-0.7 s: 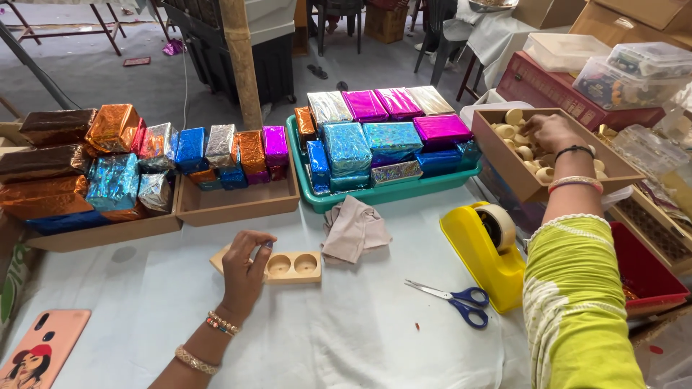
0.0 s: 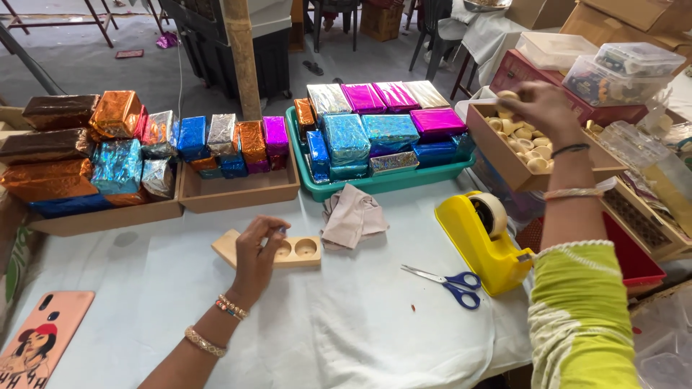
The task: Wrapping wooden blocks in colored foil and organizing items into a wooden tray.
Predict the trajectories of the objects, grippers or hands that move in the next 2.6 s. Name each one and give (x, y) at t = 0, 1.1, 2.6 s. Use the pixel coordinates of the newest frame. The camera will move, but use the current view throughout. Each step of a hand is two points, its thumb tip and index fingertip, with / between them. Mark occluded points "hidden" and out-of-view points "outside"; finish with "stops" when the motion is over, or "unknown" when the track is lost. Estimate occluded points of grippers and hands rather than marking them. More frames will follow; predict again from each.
small round wooden cup: (506, 99) (284, 224) (297, 230)
beige cloth: (351, 217) (336, 230) (377, 207)
left hand: (282, 232)/(286, 228) (290, 228)/(284, 212) (300, 241)/(289, 215)
right hand: (500, 102)/(509, 100) (336, 233)/(319, 212) (300, 228)/(301, 216)

